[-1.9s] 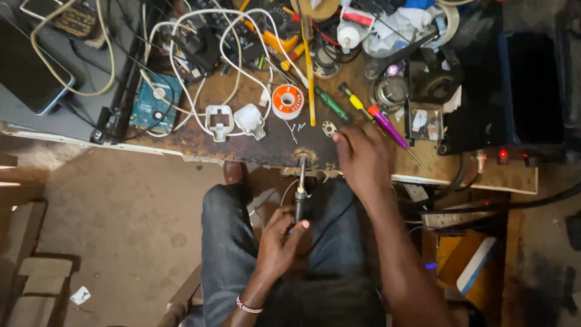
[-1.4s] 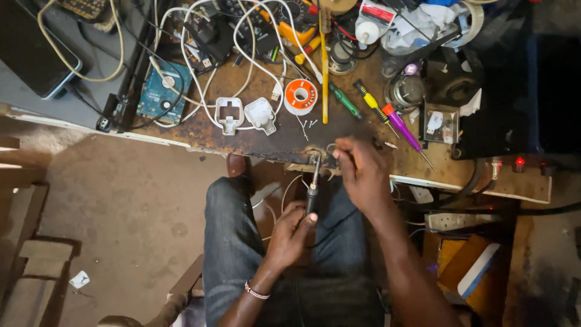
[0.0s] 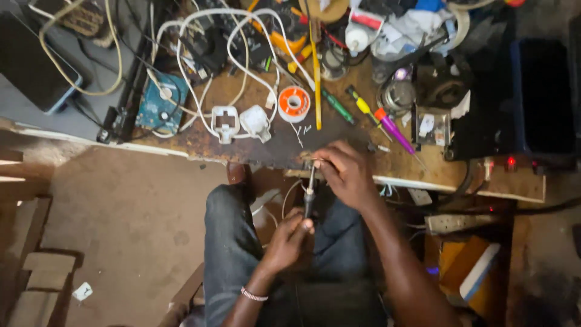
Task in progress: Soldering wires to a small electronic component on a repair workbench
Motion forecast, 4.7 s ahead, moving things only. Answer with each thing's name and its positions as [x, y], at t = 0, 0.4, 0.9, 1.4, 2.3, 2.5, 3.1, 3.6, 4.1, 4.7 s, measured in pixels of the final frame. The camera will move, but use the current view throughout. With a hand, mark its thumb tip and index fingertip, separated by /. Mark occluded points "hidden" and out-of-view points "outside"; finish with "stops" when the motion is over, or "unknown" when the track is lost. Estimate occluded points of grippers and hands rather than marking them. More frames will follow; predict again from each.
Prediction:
left hand: [309, 221]/[310, 233] [306, 219]/[312, 232] [308, 222]/[310, 232] [320, 228]/[303, 234] [319, 222]/[298, 229] [317, 219]/[299, 228] [319, 223]/[301, 229] [312, 223]/[307, 232] [307, 220]/[312, 224] [304, 210]/[315, 220]

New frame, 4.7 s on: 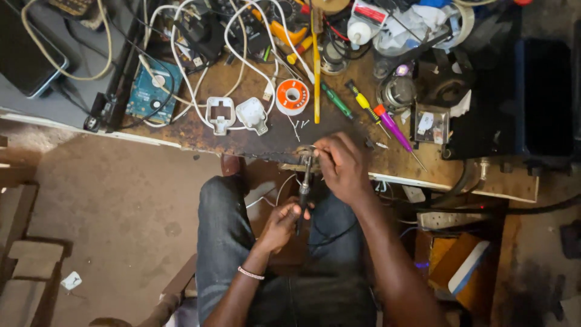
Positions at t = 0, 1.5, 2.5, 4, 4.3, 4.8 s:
left hand: [301, 202]/[312, 212] [296, 205]/[297, 216] [297, 203]/[300, 216] [303, 209]/[307, 217] stops

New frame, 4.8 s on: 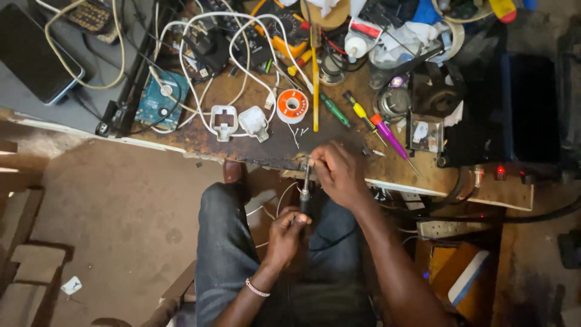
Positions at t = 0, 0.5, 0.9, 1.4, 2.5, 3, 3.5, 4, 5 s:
black-handled soldering iron: [304, 201] [306, 200] [303, 199] [307, 207] [342, 211] [344, 198] [351, 193] [342, 177] [355, 171]
small circuit board with red and blue wires: hidden hidden [308, 208] hidden [319, 240] [313, 235] [314, 234] [307, 236] [296, 180]
left hand: [305, 215]/[308, 222] [304, 215]/[310, 220] [299, 209]/[308, 218] [310, 220]/[304, 225] [334, 247]/[335, 236] [305, 244]/[322, 223] [309, 239]/[321, 226] [295, 214]/[300, 228] [286, 157]/[286, 174]
right hand: [313, 159]/[313, 159] [316, 157]/[316, 157] [314, 157]/[313, 156] [338, 140]/[337, 137] [354, 261]/[349, 241] [323, 241]/[335, 234] [326, 237]/[341, 233] [332, 227]/[344, 208] [362, 177]/[367, 170]

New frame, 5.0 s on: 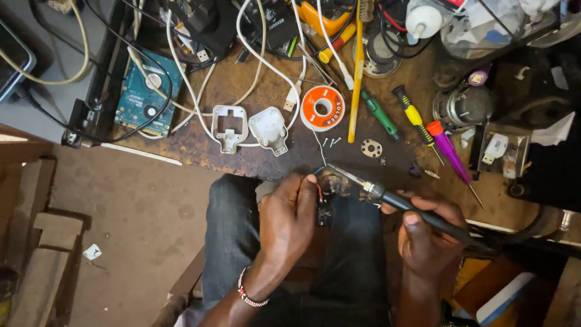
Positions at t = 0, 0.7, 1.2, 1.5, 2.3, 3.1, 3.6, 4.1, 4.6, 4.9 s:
left hand: [310, 180]/[310, 200] [314, 179]/[310, 201] [314, 180]/[317, 201] [310, 180]/[309, 203] [314, 173]/[306, 194] [310, 174]/[303, 198] [310, 171]/[306, 191] [315, 172]/[309, 186] stops

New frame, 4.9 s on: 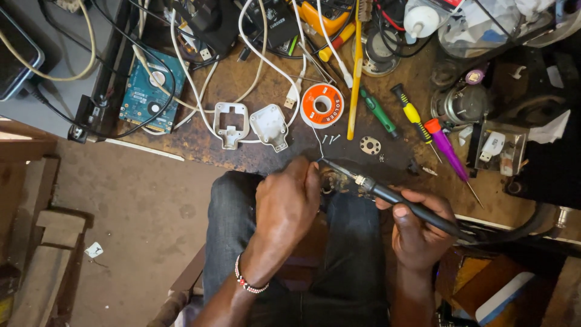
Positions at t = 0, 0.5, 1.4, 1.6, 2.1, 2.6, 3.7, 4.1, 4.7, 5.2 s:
left hand: [315, 169]/[306, 178] [317, 170]/[305, 177] [316, 172]/[305, 182] stops

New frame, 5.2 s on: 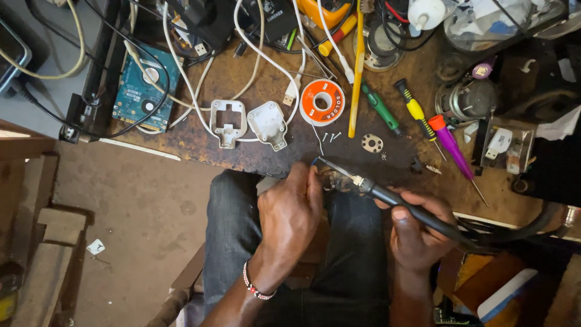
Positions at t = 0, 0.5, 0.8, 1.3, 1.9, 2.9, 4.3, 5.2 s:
black-handled soldering iron: [389, 197] [391, 197] [391, 198] [387, 199] [396, 202] [391, 214] [387, 174] [382, 178]
small circuit board with red and blue wires: hidden hidden hidden hidden [309, 210] [335, 233] [355, 188] [350, 190]
left hand: [316, 174]/[307, 185] [314, 174]/[305, 188] [312, 175]/[304, 189] [312, 175]/[301, 191] [297, 180]/[292, 201] [309, 209]/[322, 221] [339, 194]/[337, 198] [337, 201]/[336, 203]
right hand: [398, 208]/[407, 196] [401, 207]/[410, 197] [403, 209]/[412, 197] [396, 207]/[404, 198] [411, 214]/[418, 202] [319, 273]/[370, 248] [360, 202]/[371, 196] [356, 208]/[370, 195]

